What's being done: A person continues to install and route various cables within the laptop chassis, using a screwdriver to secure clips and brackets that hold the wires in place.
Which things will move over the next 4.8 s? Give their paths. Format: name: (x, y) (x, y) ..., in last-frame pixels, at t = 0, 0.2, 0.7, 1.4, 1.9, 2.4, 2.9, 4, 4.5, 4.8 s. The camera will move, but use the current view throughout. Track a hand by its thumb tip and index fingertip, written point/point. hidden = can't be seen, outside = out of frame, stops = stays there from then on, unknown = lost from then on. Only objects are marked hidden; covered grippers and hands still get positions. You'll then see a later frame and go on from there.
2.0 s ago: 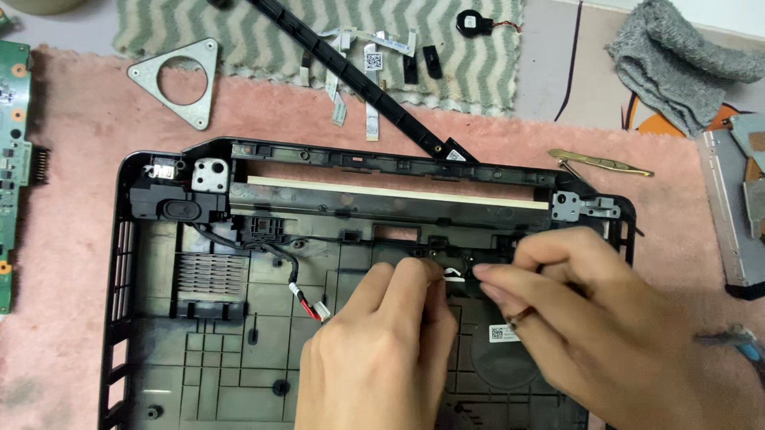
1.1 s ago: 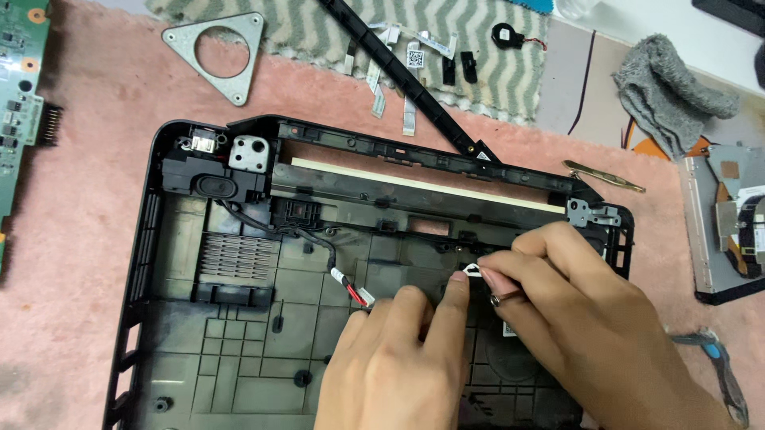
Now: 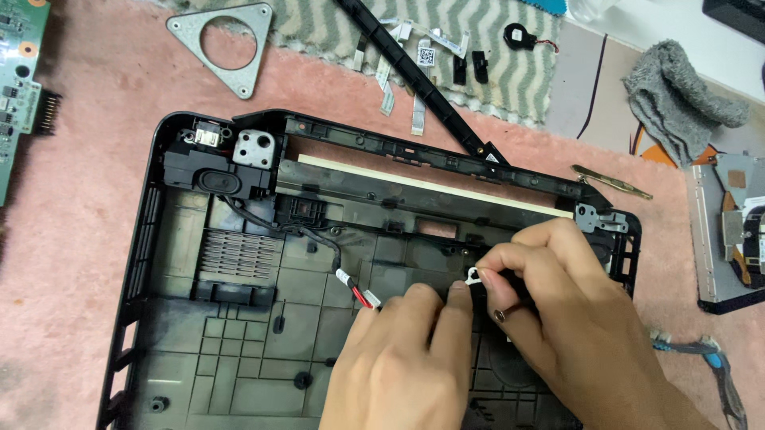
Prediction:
small silver screwdriver: (510, 309) (517, 318) (537, 328) (537, 319) (557, 325) (541, 319) (556, 327) (541, 327) (557, 338) (552, 344)
left hand: (453, 312)/(455, 292) (454, 306)/(460, 287) (462, 303)/(463, 287) (464, 301)/(458, 331) (461, 295)/(457, 342) (471, 297)/(464, 309) (468, 295)/(462, 298) (471, 296)/(470, 286) (466, 309)/(470, 281) (467, 309)/(469, 277)
right hand: (492, 289)/(490, 278) (493, 281)/(483, 273) (521, 294)/(491, 263) (513, 294)/(501, 280) (516, 294)/(496, 279) (504, 295)/(490, 281) (510, 299)/(488, 275) (503, 289)/(498, 270) (506, 294)/(494, 278) (508, 299)/(493, 283)

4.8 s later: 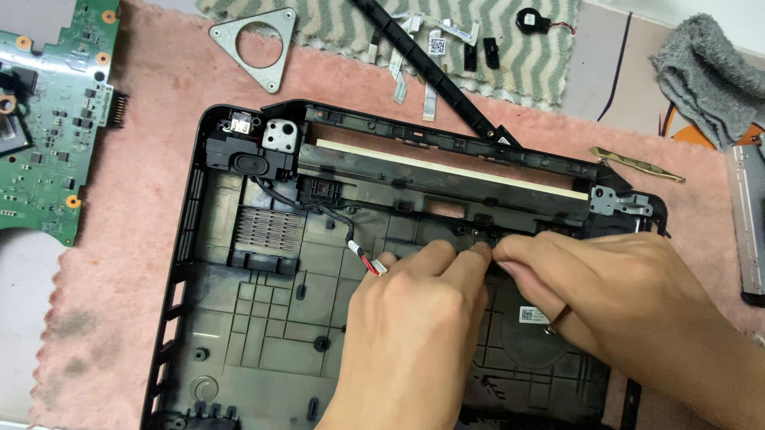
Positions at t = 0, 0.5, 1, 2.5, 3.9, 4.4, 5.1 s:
small silver screwdriver: (559, 318) (571, 338) (570, 343) (594, 271) (562, 285) (521, 292) (540, 279)
left hand: (476, 283)/(479, 254) (462, 293)/(476, 250) (463, 298)/(479, 242) (480, 289)/(477, 279) (462, 267)/(464, 275) (460, 290)/(450, 298) (459, 299)/(469, 262)
right hand: (517, 274)/(502, 259) (531, 288)/(503, 269) (540, 309)/(505, 275) (576, 267)/(544, 264) (548, 268)/(541, 257) (526, 281)/(515, 263) (524, 276)/(516, 279)

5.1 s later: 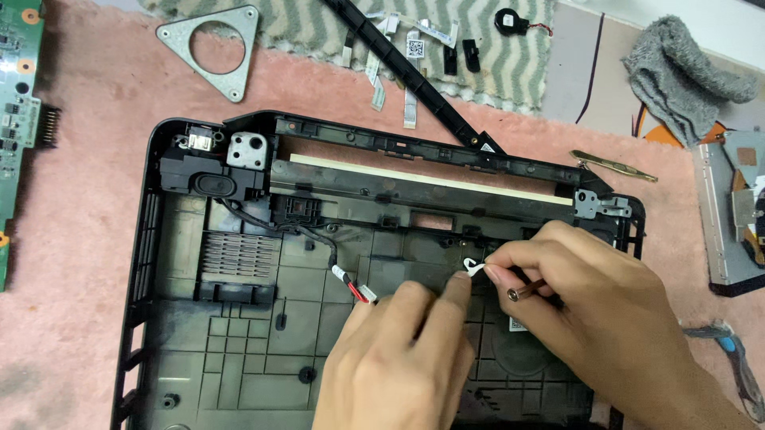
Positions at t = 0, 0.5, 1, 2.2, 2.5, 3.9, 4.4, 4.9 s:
small silver screwdriver: (528, 289) (528, 303) (564, 285) (586, 255) (662, 228) (651, 234) (651, 247) (650, 261)
left hand: (452, 319)/(460, 280) (453, 303)/(464, 279) (448, 315)/(469, 277) (454, 288)/(459, 297) (462, 300)/(459, 298) (467, 319)/(484, 287) (465, 321)/(488, 277) (468, 292)/(458, 287)
right hand: (513, 286)/(504, 290) (509, 281)/(493, 279) (549, 270)/(529, 253) (583, 246)/(558, 238) (645, 225)/(607, 215) (635, 230)/(608, 214) unknown

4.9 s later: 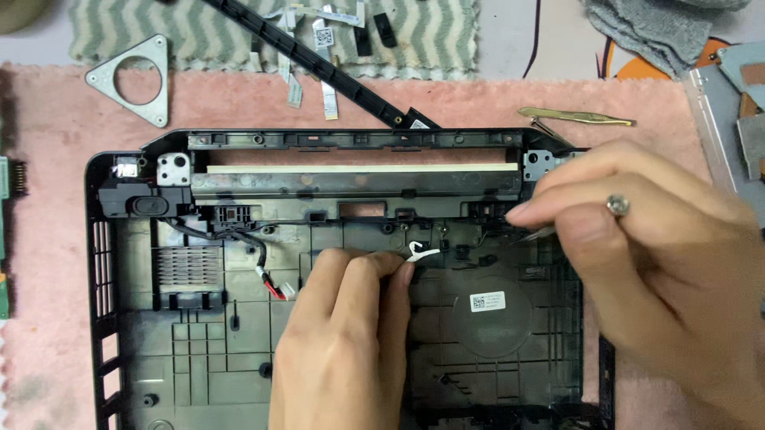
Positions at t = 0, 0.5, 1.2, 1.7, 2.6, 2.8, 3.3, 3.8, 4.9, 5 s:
small silver screwdriver: (571, 223) (521, 241) (521, 262) (518, 282) (494, 286) (500, 285) (494, 309) (478, 303) (470, 310) (470, 312)
black cable with white connector: (421, 256) (420, 259) (411, 263) (409, 264) (402, 267) stops
left hand: (407, 278)/(400, 274) (404, 278)/(402, 266) (385, 316)/(390, 286) (387, 318)/(393, 298) (392, 296)/(386, 314) (407, 305)/(396, 324) (379, 336)/(391, 302) (378, 336)/(391, 310) (379, 352)/(388, 333) (379, 353)/(384, 338)
right hand: (572, 214)/(510, 222) (496, 241)/(465, 243) (500, 266)/(469, 260) (488, 283)/(454, 277) (479, 286)/(444, 288) (478, 290)/(448, 284) (465, 307)/(432, 311) (451, 305)/(419, 304) (447, 314)/(420, 312) (448, 316)/(421, 317)

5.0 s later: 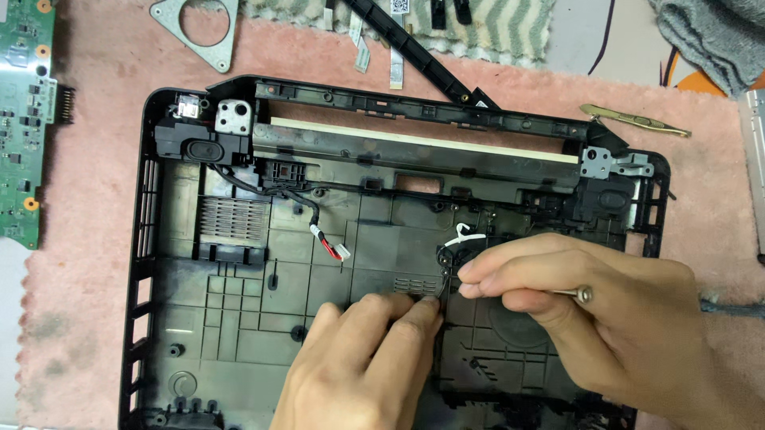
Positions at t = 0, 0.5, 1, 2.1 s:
small silver screwdriver: (538, 289) (537, 297) (553, 272) (519, 282)
black cable with white connector: (458, 245) (462, 250) (466, 244) (460, 261)
left hand: (429, 323)/(435, 309) (430, 329)/(426, 318) (456, 333)/(460, 354) (456, 376)/(437, 366)
right hand: (516, 290)/(481, 290) (505, 298)/(470, 297) (528, 278)/(493, 282) (495, 289)/(469, 291)

